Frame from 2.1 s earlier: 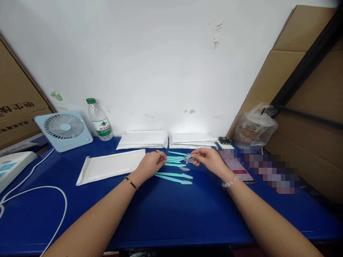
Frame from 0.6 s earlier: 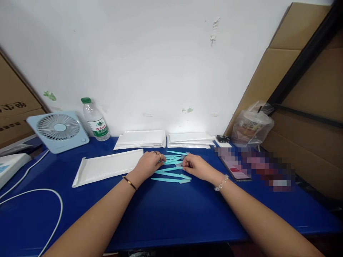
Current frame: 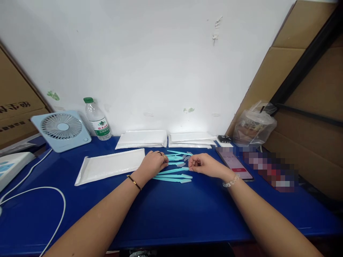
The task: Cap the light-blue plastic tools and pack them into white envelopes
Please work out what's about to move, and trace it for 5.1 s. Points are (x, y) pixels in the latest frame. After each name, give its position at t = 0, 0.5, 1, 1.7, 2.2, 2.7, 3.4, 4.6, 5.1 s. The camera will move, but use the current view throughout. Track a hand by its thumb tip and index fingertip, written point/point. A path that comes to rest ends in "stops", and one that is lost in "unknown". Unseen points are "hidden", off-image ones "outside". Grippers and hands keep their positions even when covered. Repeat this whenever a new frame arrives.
left hand: (168, 164)/(167, 165) (173, 167)/(170, 171) (175, 172)/(170, 176) (171, 164)/(166, 167) (172, 171)/(167, 173) (163, 162)/(162, 166) (166, 163)/(166, 164) (163, 157)/(163, 160) (164, 156)/(165, 160)
right hand: (190, 169)/(190, 170) (189, 167)/(189, 168) (189, 171)/(190, 171) (191, 160)/(189, 159) (186, 165)/(185, 165) (190, 161)/(189, 162) (189, 156)/(190, 158) (193, 161)/(193, 161) (189, 158)/(186, 158)

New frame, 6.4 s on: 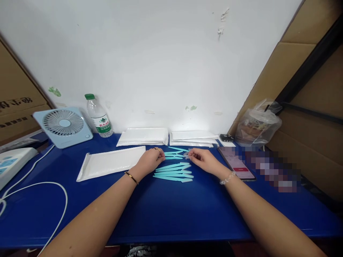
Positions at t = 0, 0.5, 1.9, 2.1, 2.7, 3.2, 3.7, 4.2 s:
left hand: (164, 158)/(163, 160) (165, 158)/(164, 158) (164, 157)/(163, 158) (164, 156)/(162, 158) (164, 155)/(166, 152) (162, 156)/(163, 157) (167, 156)/(167, 157) (166, 157)/(167, 157)
right hand: (190, 157)/(189, 159) (189, 157)/(187, 158) (190, 155)/(189, 158) (190, 155)/(190, 158) (191, 155)/(185, 155) (190, 156)/(188, 157) (197, 149)/(194, 147) (186, 157)/(182, 158)

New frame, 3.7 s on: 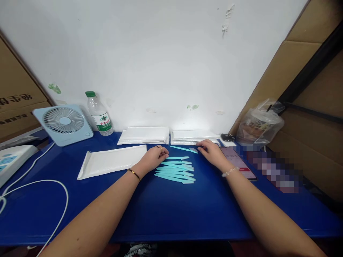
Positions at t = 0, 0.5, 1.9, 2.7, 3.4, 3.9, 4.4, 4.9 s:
bunch of light-blue plastic tools: (176, 170) (175, 170) (181, 169) (182, 171) (183, 172) (182, 183) (188, 170) (232, 176)
left hand: (168, 155)/(168, 156) (167, 156)/(168, 156) (183, 174)/(180, 157) (183, 175)/(182, 159) (184, 178)/(181, 159) (178, 186)/(178, 181) (197, 187)/(189, 189) (152, 186)/(152, 154)
right hand: (198, 148)/(195, 146) (187, 156)/(183, 157) (199, 157)/(194, 157) (194, 158)/(192, 157) (188, 159)/(186, 154) (189, 188)/(182, 182) (207, 217)/(190, 150) (216, 169)/(215, 174)

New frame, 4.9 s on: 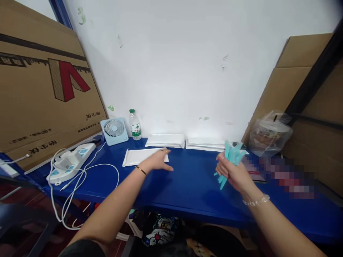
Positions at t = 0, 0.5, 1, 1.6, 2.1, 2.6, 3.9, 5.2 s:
bunch of light-blue plastic tools: (229, 161) (222, 161) (212, 157) (210, 158) (245, 145) (230, 125) (199, 125) hidden
white padded envelope: (145, 156) (155, 151) (177, 153) (179, 164) (183, 160) (190, 149) (186, 149) (197, 150)
left hand: (173, 171)/(172, 151) (159, 143)/(157, 143) (154, 148)/(149, 146) (187, 172)/(193, 150) (189, 166)/(193, 149) (196, 155)/(192, 139) (190, 149)/(185, 137) (196, 151)/(195, 146)
right hand: (218, 157)/(218, 161) (212, 160)/(210, 159) (200, 157)/(206, 162) (205, 162)/(209, 163) (234, 138)/(230, 144) (223, 117)/(212, 126) (198, 109)/(190, 118) (197, 124)/(198, 122)

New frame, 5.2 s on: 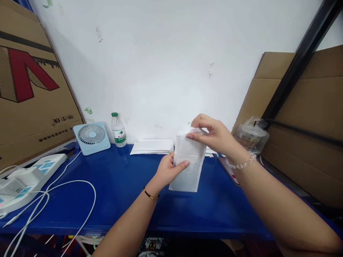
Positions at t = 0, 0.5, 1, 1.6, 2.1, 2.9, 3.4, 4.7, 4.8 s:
white padded envelope: (189, 161) (185, 158) (196, 144) stops
white padded envelope: (152, 146) (152, 146) (152, 146) (156, 145) (165, 155) (150, 137) (135, 155) (126, 167) (126, 167)
bunch of light-blue plastic tools: hidden hidden hidden hidden hidden (183, 170) (180, 171) (184, 176) (183, 177)
left hand: (188, 162)/(186, 155) (178, 153)/(177, 145) (150, 149)/(149, 148) (158, 149)/(161, 151) (166, 149)/(162, 146) (157, 129)/(154, 126) (150, 163)/(147, 147) (186, 173)/(184, 165) (185, 173)/(185, 165)
right hand: (189, 134)/(190, 131) (191, 139)/(196, 144) (208, 141)/(212, 140) (173, 149)/(171, 150) (193, 177)/(187, 159) (187, 175)/(185, 163) (188, 176)/(185, 164) (186, 184)/(184, 166) (182, 183)/(182, 165)

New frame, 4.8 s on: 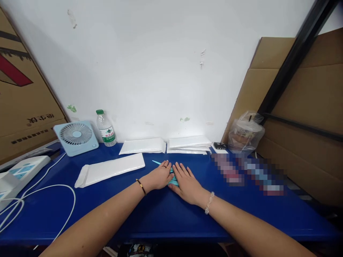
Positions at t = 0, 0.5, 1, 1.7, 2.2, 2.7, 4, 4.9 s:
left hand: (175, 174)/(176, 165) (171, 168)/(170, 162) (167, 162)/(167, 163) (169, 165)/(168, 166) (171, 172)/(169, 172) (170, 163)/(169, 161) (172, 168)/(170, 165) (171, 170)/(168, 171)
right hand: (170, 185)/(172, 166) (177, 170)/(173, 162) (183, 161)/(184, 162) (183, 165)/(186, 165) (179, 168)/(180, 167) (186, 163)/(187, 162) (187, 163)/(189, 163) (185, 168)/(188, 169)

